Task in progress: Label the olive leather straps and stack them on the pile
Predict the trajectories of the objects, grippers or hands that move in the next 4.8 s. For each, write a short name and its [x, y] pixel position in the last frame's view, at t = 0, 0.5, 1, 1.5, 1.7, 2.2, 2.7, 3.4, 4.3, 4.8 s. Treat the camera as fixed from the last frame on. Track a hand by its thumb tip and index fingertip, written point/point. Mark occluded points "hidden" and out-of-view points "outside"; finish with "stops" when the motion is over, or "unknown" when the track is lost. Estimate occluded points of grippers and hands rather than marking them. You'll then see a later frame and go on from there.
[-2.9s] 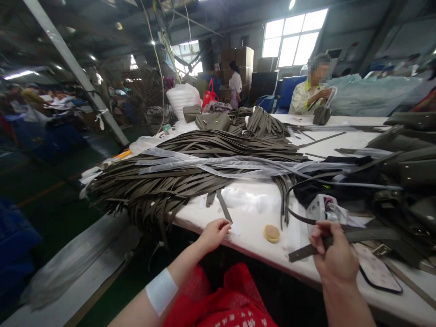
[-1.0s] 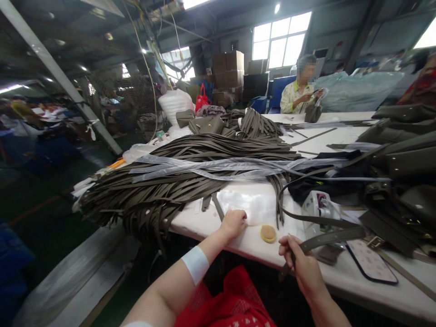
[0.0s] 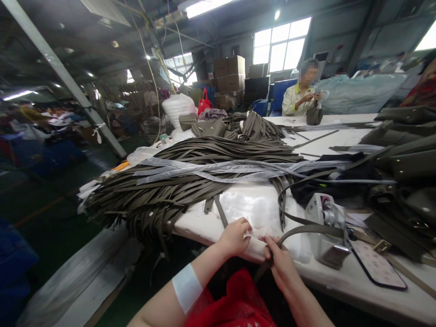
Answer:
olive leather strap: [320, 230] [319, 230] [318, 229] [317, 229] [315, 230] [309, 234] [310, 237] [302, 225] [292, 229] [295, 246]
clear plastic sleeve: [253, 239] [250, 235] [251, 234] [250, 232] [248, 229] [246, 233] [246, 234] [242, 224] [237, 266] [207, 302]
left hand: [247, 236]/[251, 233] [244, 226]/[244, 229] [244, 221]/[244, 224] [238, 219]/[242, 218] [234, 217]/[240, 216] [245, 226]/[245, 218] [240, 224]/[243, 225] [236, 230]/[236, 224] [211, 315]/[209, 322] outside
right hand: [266, 234]/[263, 241] [266, 234]/[261, 243] [265, 236]/[260, 244] [264, 237]/[261, 244] [261, 235]/[262, 242] [251, 235]/[258, 248] [252, 239]/[253, 246] [252, 219]/[255, 220] [261, 226]/[267, 229] [250, 246]/[256, 253]

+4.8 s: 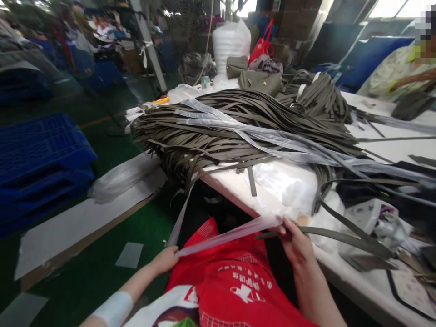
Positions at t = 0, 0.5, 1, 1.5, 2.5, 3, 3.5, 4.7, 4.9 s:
olive leather strap: [344, 238] [346, 247] [347, 257] [344, 243] [301, 252] [307, 249] [311, 252] [320, 250] [322, 250]
clear plastic sleeve: [225, 238] [213, 250] [258, 218] [234, 214] [243, 216] [241, 218] [242, 222] [251, 219] [252, 219]
right hand: [285, 217]/[287, 224] [268, 218]/[271, 234] [249, 226]/[247, 233] [260, 205]/[258, 204] [240, 219]/[241, 219] [249, 214]/[250, 221] [254, 217]/[259, 227] unknown

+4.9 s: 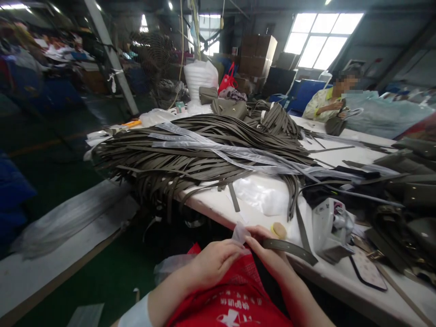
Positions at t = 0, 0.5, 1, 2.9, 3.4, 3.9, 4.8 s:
olive leather strap: [300, 252] [297, 258] [288, 249] hidden [275, 208] [280, 213] [269, 196]
olive leather strap: hidden hidden hidden hidden [225, 194] [235, 200] [229, 206]
clear plastic sleeve: [238, 237] [240, 247] [227, 234] hidden hidden [215, 233] [199, 229]
left hand: [241, 256]/[251, 258] [245, 264]/[249, 277] [230, 242]/[233, 254] unknown
right hand: [247, 239]/[243, 235] [244, 244]/[250, 253] [240, 236]/[238, 235] unknown

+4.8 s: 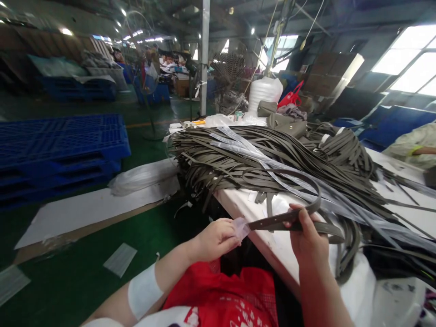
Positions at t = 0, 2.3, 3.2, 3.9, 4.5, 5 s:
olive leather strap: [330, 231] [330, 240] [324, 239] [304, 234] [289, 230] [290, 223]
olive leather strap: [276, 221] hidden [250, 196] [254, 201] [248, 194] [253, 199]
clear plastic sleeve: [240, 229] hidden [243, 229] [248, 231] [246, 220] [251, 228]
right hand: [301, 210]/[291, 206] [296, 218]/[284, 224] [296, 227]/[281, 232] [267, 228]/[257, 231] [250, 230]/[245, 232] [258, 225]/[255, 226]

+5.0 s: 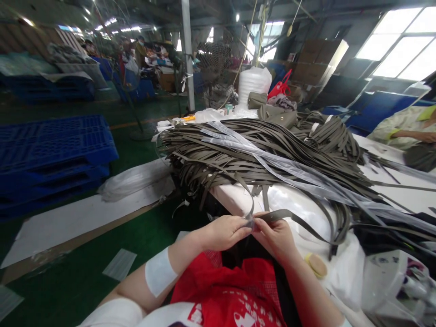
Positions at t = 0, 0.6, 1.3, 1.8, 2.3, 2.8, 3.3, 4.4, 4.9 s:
olive leather strap: [286, 213] [265, 199] [305, 202] [298, 205] [305, 220] [298, 206] [305, 200] [297, 187] [298, 189]
olive leather strap: [249, 193] [252, 197] [281, 195] [284, 200] [276, 201] [285, 195] [292, 192] [279, 197] [287, 195]
clear plastic sleeve: [249, 223] [233, 234] [235, 232] [237, 232] [242, 226] [250, 216] [242, 215] [248, 211] [255, 207]
left hand: [251, 230]/[255, 233] [239, 233]/[239, 244] unknown
right hand: [255, 219]/[252, 220] [254, 214]/[250, 208] [281, 197]/[272, 197] [272, 200]/[268, 203] [275, 200]/[270, 210] [264, 199]/[254, 208] [267, 193]/[252, 200] [290, 182]/[278, 190] [309, 174]/[298, 185]

